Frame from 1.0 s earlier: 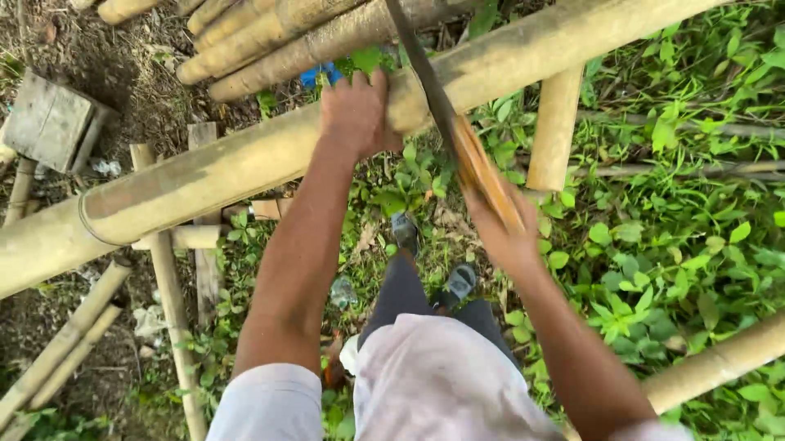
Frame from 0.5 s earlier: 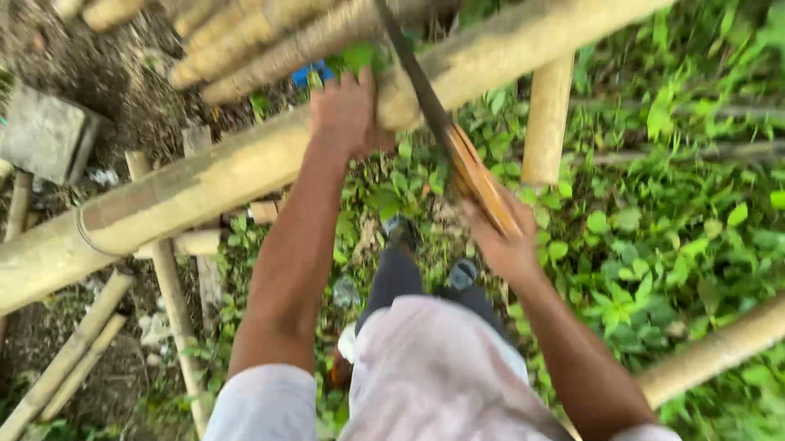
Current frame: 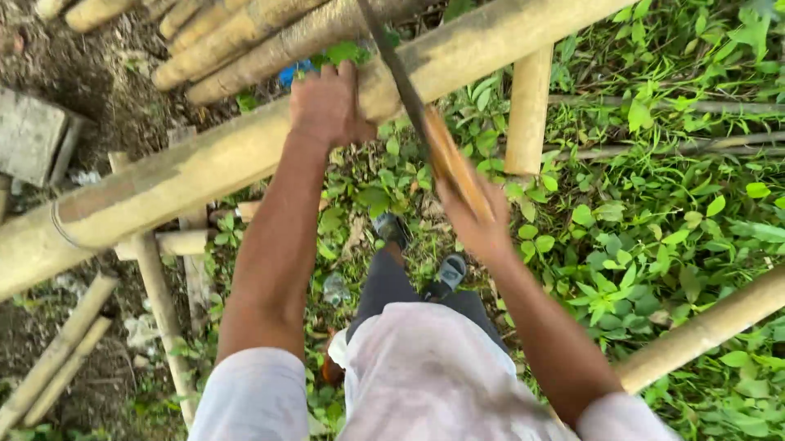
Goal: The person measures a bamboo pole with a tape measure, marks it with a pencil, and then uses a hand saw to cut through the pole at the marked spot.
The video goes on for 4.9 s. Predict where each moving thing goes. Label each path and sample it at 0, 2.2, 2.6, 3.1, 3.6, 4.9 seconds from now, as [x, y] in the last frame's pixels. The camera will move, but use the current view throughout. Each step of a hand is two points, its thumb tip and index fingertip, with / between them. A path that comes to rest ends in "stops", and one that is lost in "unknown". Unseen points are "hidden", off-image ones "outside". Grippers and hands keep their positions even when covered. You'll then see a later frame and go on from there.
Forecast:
hand saw with wooden handle: [412, 100] [431, 114] [491, 239] [488, 231] [490, 230] [426, 82]
left hand: [374, 133]/[344, 72] [377, 145]/[350, 69] [377, 141]/[353, 68] [372, 132]/[349, 67] [371, 132]/[345, 74] [365, 142]/[329, 63]
right hand: [446, 193]/[451, 176] [472, 217]/[474, 204] [516, 309]/[527, 274] [528, 333]/[539, 292] [522, 312]/[533, 275] [475, 181]/[476, 164]

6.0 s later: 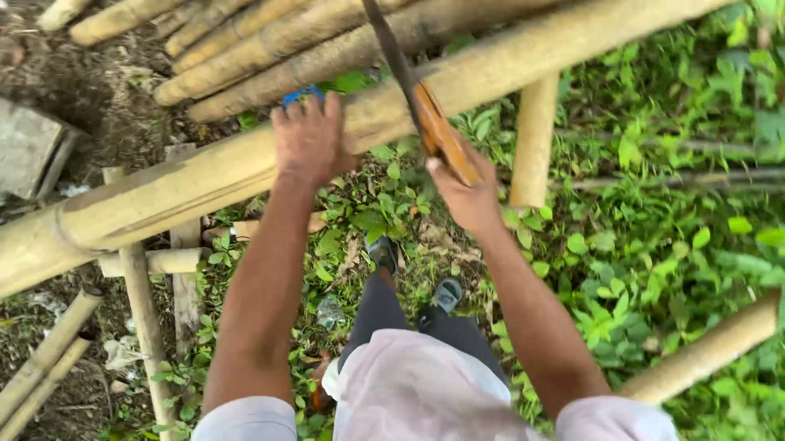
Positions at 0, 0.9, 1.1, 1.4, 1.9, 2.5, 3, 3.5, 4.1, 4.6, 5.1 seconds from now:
hand saw with wooden handle: [402, 74] [470, 227] [414, 88] [487, 258] [478, 248] [494, 249] [483, 251] [472, 236] [482, 253] [485, 250] [477, 198]
left hand: [354, 168]/[327, 99] [351, 159]/[320, 93] [359, 168]/[331, 91] [359, 165]/[329, 91] [345, 157]/[321, 88] [358, 167]/[332, 99] [348, 163]/[321, 92] [351, 165]/[325, 92] [349, 163]/[320, 99] [344, 151]/[318, 79] [366, 148]/[337, 71]
right hand: [442, 185]/[450, 165] [499, 303]/[508, 274] [450, 204]/[458, 184] [516, 349]/[526, 319] [505, 327]/[515, 295] [509, 291]/[515, 268] [504, 318]/[516, 288] [500, 327]/[510, 296] [508, 333]/[516, 309] [506, 327]/[514, 306] [510, 309]/[520, 287]

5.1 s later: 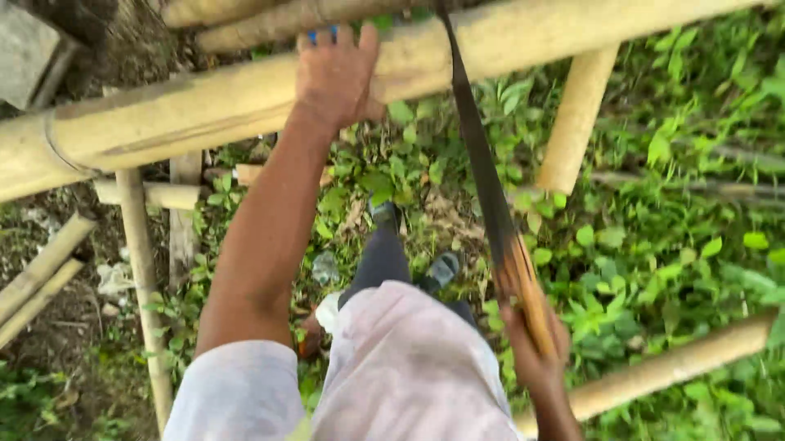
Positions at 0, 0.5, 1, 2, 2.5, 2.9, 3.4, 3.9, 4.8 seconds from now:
hand saw with wooden handle: [488, 191] [437, 38] [479, 237] [482, 267] [474, 250] [431, 113] [439, 100] [451, 78] [464, 195]
left hand: [379, 125]/[357, 35] [373, 130]/[352, 40] [368, 132]/[348, 53] [363, 147]/[338, 71] [351, 127]/[334, 57] [355, 120]/[337, 37] [363, 127]/[345, 46] [375, 129]/[356, 42] [360, 126]/[334, 37]
right hand: [508, 308]/[520, 287] [454, 141]/[482, 103] [494, 337]/[514, 308] [491, 320]/[509, 288] [489, 321]/[504, 287] [458, 235]/[478, 201] [456, 216]/[473, 182] [461, 194]/[478, 161] [476, 279]/[491, 248]

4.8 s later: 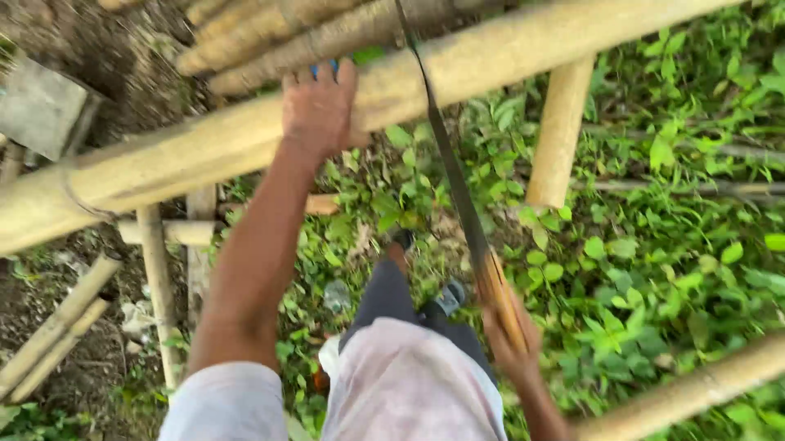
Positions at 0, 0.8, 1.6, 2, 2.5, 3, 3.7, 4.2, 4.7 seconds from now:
hand saw with wooden handle: [467, 214] [447, 110] [480, 269] [457, 189] [450, 156] [449, 115] [482, 245] [460, 162] [440, 124]
left hand: [366, 149]/[342, 69] [383, 170]/[366, 97] [365, 160]/[341, 81] [375, 157]/[357, 83] [376, 155]/[358, 86] [377, 159]/[362, 84] [381, 158]/[362, 80] [375, 143]/[353, 77] [376, 165]/[359, 107]
right hand: [479, 298]/[495, 267] [465, 225]/[474, 200] [492, 348]/[503, 325] [476, 292]/[494, 259] [476, 272]/[491, 241] [465, 237]/[479, 203] [497, 345]/[513, 308] [479, 276]/[496, 244] [462, 235]/[474, 207]

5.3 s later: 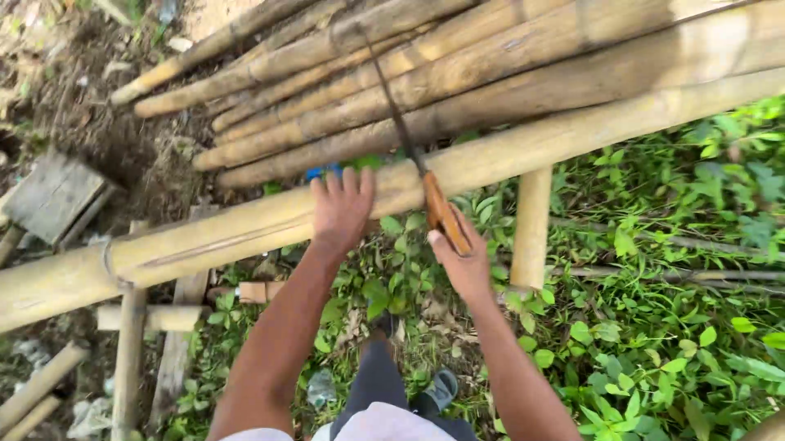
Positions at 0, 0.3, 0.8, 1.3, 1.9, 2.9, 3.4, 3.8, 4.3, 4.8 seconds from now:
hand saw with wooden handle: [415, 159] [455, 292] [436, 223] [421, 205] [397, 173] [441, 212] [447, 264] [463, 300] [442, 232] [429, 174]
left hand: [373, 213]/[366, 161] [365, 230]/[357, 171] [372, 231]/[366, 172] [367, 238]/[356, 182] [356, 226]/[346, 167] [370, 215]/[370, 159] [362, 226]/[355, 165] [364, 219]/[353, 158] [370, 210]/[362, 146] [379, 221]/[371, 166]
right hand: [435, 237]/[451, 207] [469, 354]/[482, 325] [460, 320]/[473, 300] [445, 304]/[456, 283] [428, 267]/[439, 250] [465, 287]/[466, 282] [471, 350]/[480, 332] [489, 404]/[501, 375] [474, 335]/[483, 316] [447, 250]/[448, 247]

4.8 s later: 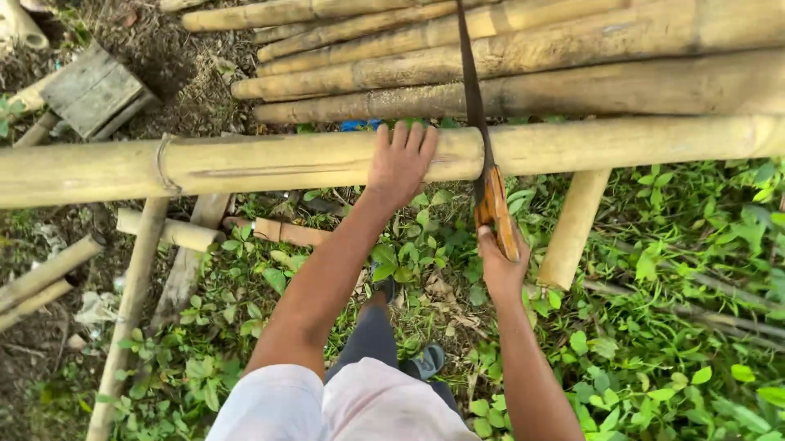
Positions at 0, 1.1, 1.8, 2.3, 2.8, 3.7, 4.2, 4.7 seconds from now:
hand saw with wooden handle: [486, 147] [483, 231] [503, 318] [488, 265] [491, 176] [487, 206] [497, 275] [502, 305]
left hand: [423, 184]/[431, 125] [210, 147]/[224, 155] [223, 145]/[230, 155] [209, 141]/[219, 156] [256, 151]/[253, 156] [413, 188]/[410, 127] [413, 184]/[411, 121] [413, 185]/[411, 129]
right hand: [485, 227]/[485, 226] [492, 316]/[507, 295] [510, 411]/[523, 383] [501, 363]/[516, 338] [489, 262]/[498, 244] [499, 292]/[504, 279] [506, 353]/[518, 331] [506, 366]/[522, 341]

